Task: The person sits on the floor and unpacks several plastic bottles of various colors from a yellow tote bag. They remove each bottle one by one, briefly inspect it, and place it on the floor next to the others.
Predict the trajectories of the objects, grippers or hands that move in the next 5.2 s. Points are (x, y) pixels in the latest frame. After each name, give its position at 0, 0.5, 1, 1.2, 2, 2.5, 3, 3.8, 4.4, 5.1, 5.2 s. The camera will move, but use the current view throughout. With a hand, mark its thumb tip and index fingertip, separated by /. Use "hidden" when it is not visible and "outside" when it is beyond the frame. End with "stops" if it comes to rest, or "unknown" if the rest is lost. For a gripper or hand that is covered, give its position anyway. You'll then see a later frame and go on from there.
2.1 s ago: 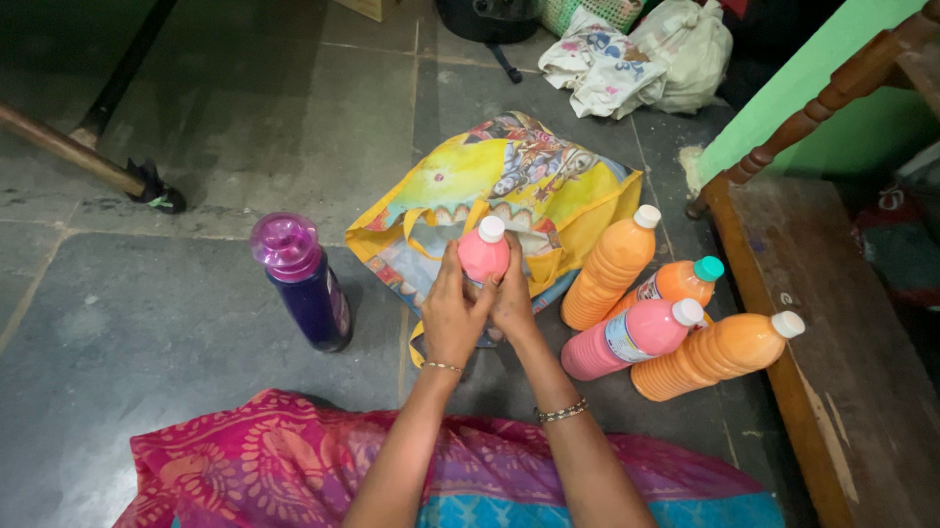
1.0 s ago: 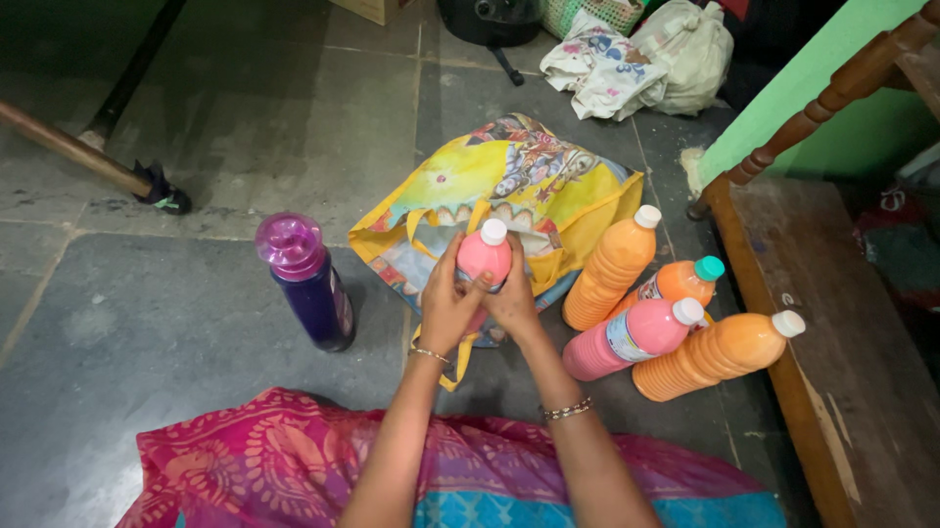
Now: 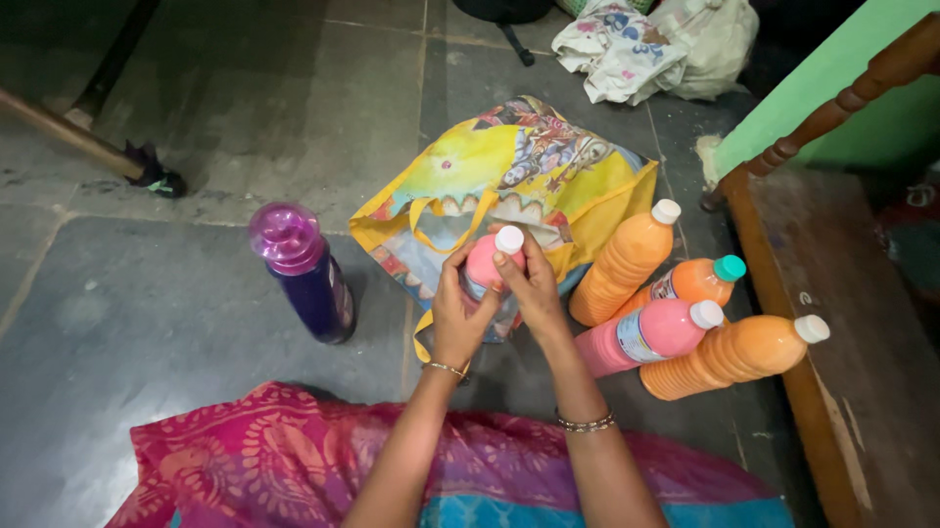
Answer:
left hand: (498, 282)/(469, 246) (489, 276)/(468, 244) (487, 300)/(470, 243) (510, 304)/(463, 245) (509, 290)/(461, 240) (456, 302)/(439, 267) (518, 273)/(500, 236) (512, 280)/(501, 245) (521, 261)/(489, 257) (514, 258)/(491, 238) (514, 262)/(495, 237)
right hand: (497, 255)/(496, 229) (496, 250)/(493, 226) (502, 250)/(497, 226) (501, 248)/(497, 226) (488, 235)/(494, 214) (487, 251)/(497, 223) (489, 268)/(499, 236) (482, 279)/(496, 244) (481, 278)/(492, 251) (487, 267)/(490, 245) (486, 267)/(491, 240)

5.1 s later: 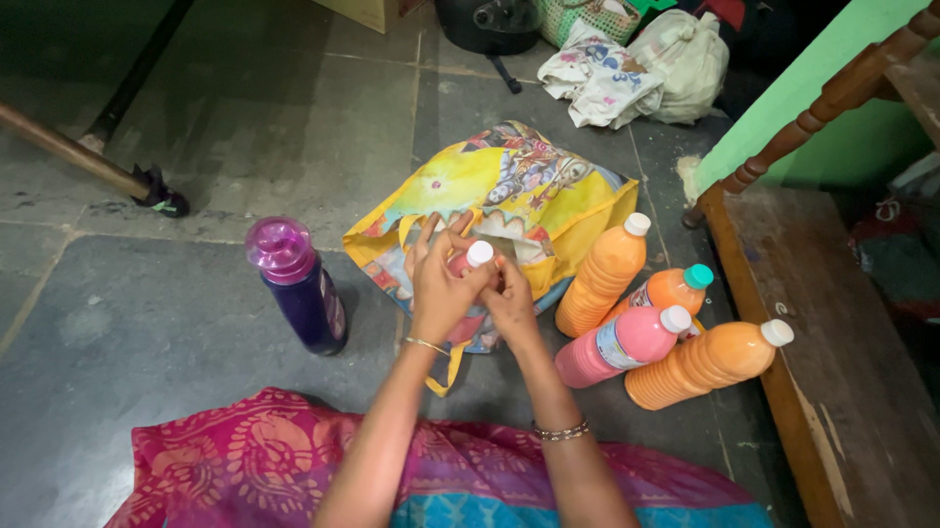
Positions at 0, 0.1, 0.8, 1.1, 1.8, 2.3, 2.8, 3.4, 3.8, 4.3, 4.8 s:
pink bottle with white cap: (467, 292) (465, 295) (467, 298) (469, 301) (481, 289) (478, 288) (486, 297) (572, 306) (591, 315) (616, 324) (617, 326)
pink bottle with white cap: (620, 345) (620, 345) (620, 345) (620, 345) (620, 345) (620, 345) (620, 345) (632, 336) (646, 344) (660, 354) (670, 356)
left hand: (495, 266)/(474, 247) (495, 270)/(476, 246) (473, 276)/(455, 225) (443, 298)/(421, 251) (502, 307)/(456, 260) (503, 309)/(457, 262) (524, 310)/(461, 269) (603, 329)/(553, 275) (615, 340)/(579, 281) (640, 349)/(606, 292) (640, 365)/(602, 285)
right hand: (472, 276)/(475, 257) (471, 277)/(476, 251) (470, 272)/(478, 244) (474, 278)/(481, 252) (482, 302)/(517, 243) (532, 354)/(535, 312) (650, 341)/(659, 320) (652, 316)/(682, 294) (684, 322)/(700, 307) (697, 326)/(715, 311) (699, 335)/(755, 308)

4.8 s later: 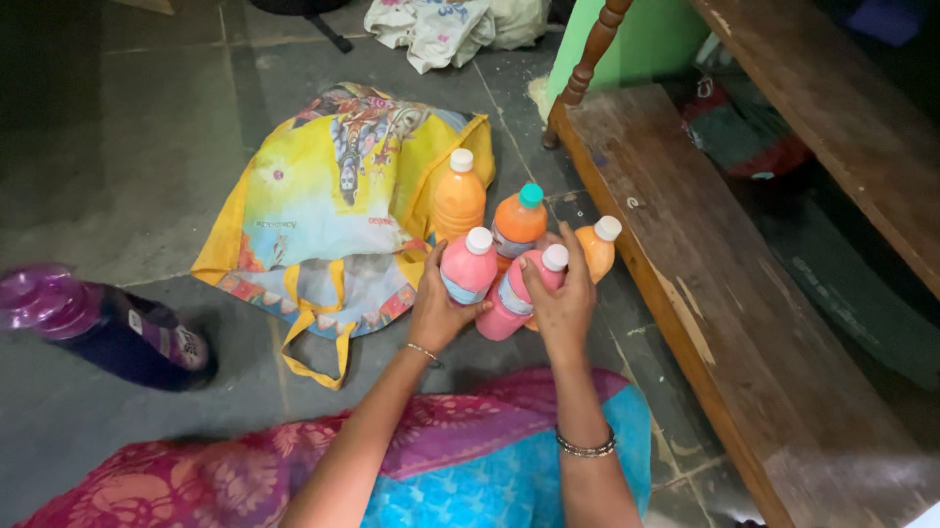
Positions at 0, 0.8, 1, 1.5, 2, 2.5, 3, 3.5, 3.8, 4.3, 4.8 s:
left hand: (493, 307)/(439, 240) (488, 315)/(436, 247) (483, 319)/(430, 249) (396, 326)/(342, 252) (318, 325)/(247, 265) (286, 298)/(233, 252) (268, 252)/(268, 216) (254, 226)/(250, 210) (261, 261)/(262, 247) (228, 240)/(225, 220) (222, 147)/(220, 138)
right hand: (523, 265)/(564, 225) (530, 265)/(558, 228) (531, 265)/(560, 228) (460, 291)/(464, 264) (325, 318)/(324, 290) (331, 276)/(329, 234) (344, 215)/(325, 185) (331, 246)/(325, 193) (357, 255)/(357, 228) (346, 227)/(344, 225) (344, 187)/(333, 148)

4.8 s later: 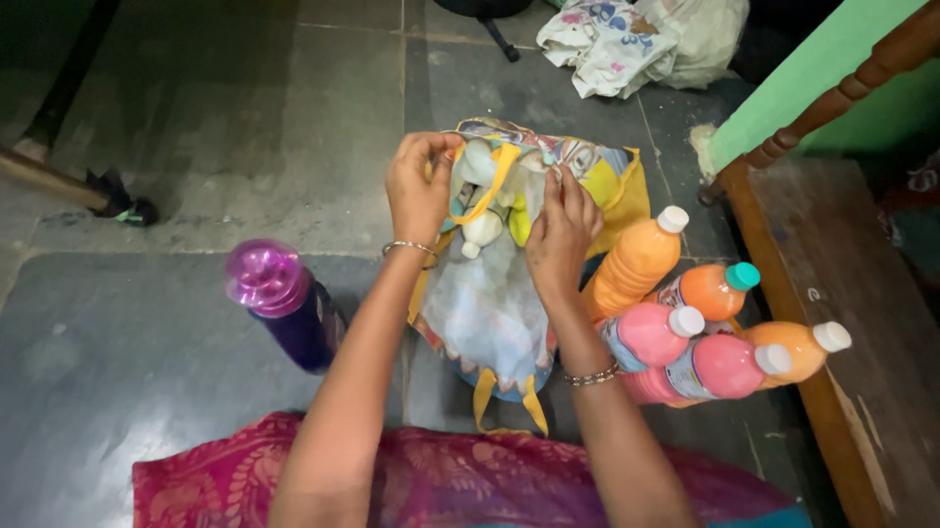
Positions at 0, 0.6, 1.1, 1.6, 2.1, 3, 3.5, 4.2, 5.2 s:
yellow bottle with white cap: (520, 223) hidden hidden hidden hidden (505, 221) (503, 264) (489, 326) (489, 327)
left hand: (450, 150)/(452, 142) (510, 226)/(517, 217) (492, 182)/(504, 159) (505, 207)/(501, 175) (514, 206)/(498, 183) (497, 251)/(477, 241) (504, 283)/(480, 261) (500, 289)/(489, 262) (514, 310)/(488, 258)
right hand: (546, 210)/(551, 169) (543, 200)/(571, 159) (519, 219)/(519, 183) (527, 209)/(543, 176) (525, 205)/(544, 174) (530, 241)/(538, 188) (489, 279)/(519, 233) (471, 315)/(514, 267) (470, 274)/(495, 264)

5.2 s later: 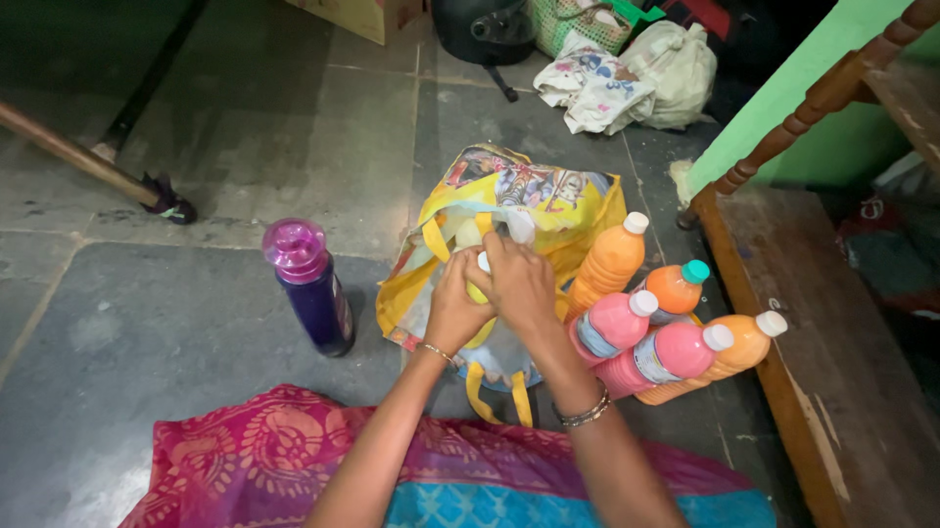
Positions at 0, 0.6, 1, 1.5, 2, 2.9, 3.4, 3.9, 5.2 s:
yellow bottle with white cap: (479, 298) (482, 298) (481, 303) (483, 303) (488, 300) (511, 301) (503, 299) (494, 294) (493, 292)
left hand: (502, 295)/(482, 250) (508, 299)/(483, 253) (510, 298)/(483, 252) (511, 306)/(489, 258) (517, 305)/(496, 254) (536, 313)/(520, 258) (526, 312)/(507, 254) (515, 308)/(492, 251) (518, 300)/(496, 242)
right hand: (466, 258)/(487, 252) (468, 267)/(488, 255) (500, 280)/(472, 256) (500, 289)/(483, 263) (503, 287)/(487, 259) (532, 298)/(520, 261) (500, 256)/(514, 262) (494, 254)/(506, 259) (491, 264)/(503, 246)

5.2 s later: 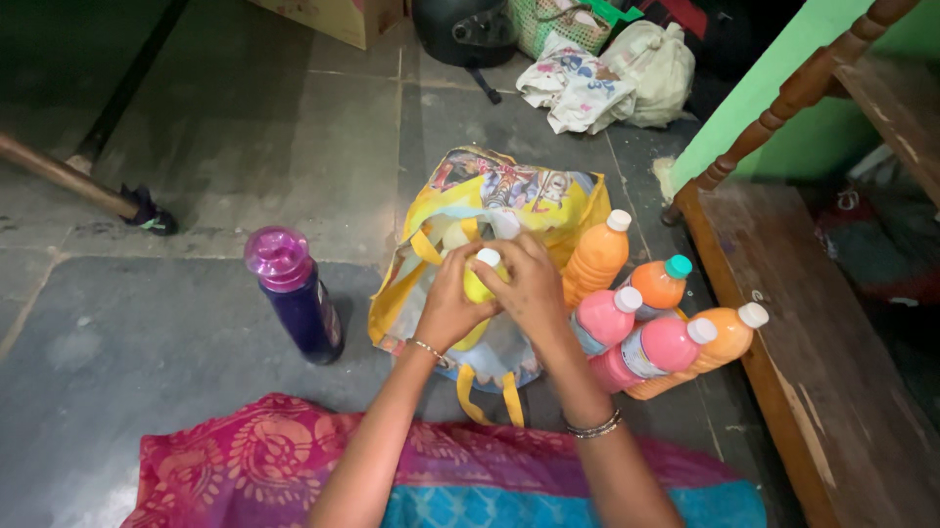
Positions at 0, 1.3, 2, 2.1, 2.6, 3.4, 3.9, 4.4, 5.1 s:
yellow bottle with white cap: (477, 295) (471, 299) (464, 300) (466, 300) (469, 301) (467, 294) (466, 293) (420, 297) (423, 310)
left hand: (503, 302)/(479, 245) (490, 278)/(476, 254) (432, 259)/(464, 242) (423, 265)/(461, 238) (425, 281)/(452, 251) (458, 328)/(439, 278) (475, 336)/(435, 277) (454, 316)/(415, 281) (451, 315)/(417, 291)
right hand: (474, 267)/(486, 248) (507, 287)/(498, 263) (456, 300)/(490, 259) (456, 297)/(488, 256) (466, 295)/(490, 257) (469, 319)/(489, 282) (469, 330)/(491, 284) (453, 343)/(454, 306) (427, 374)/(455, 313)

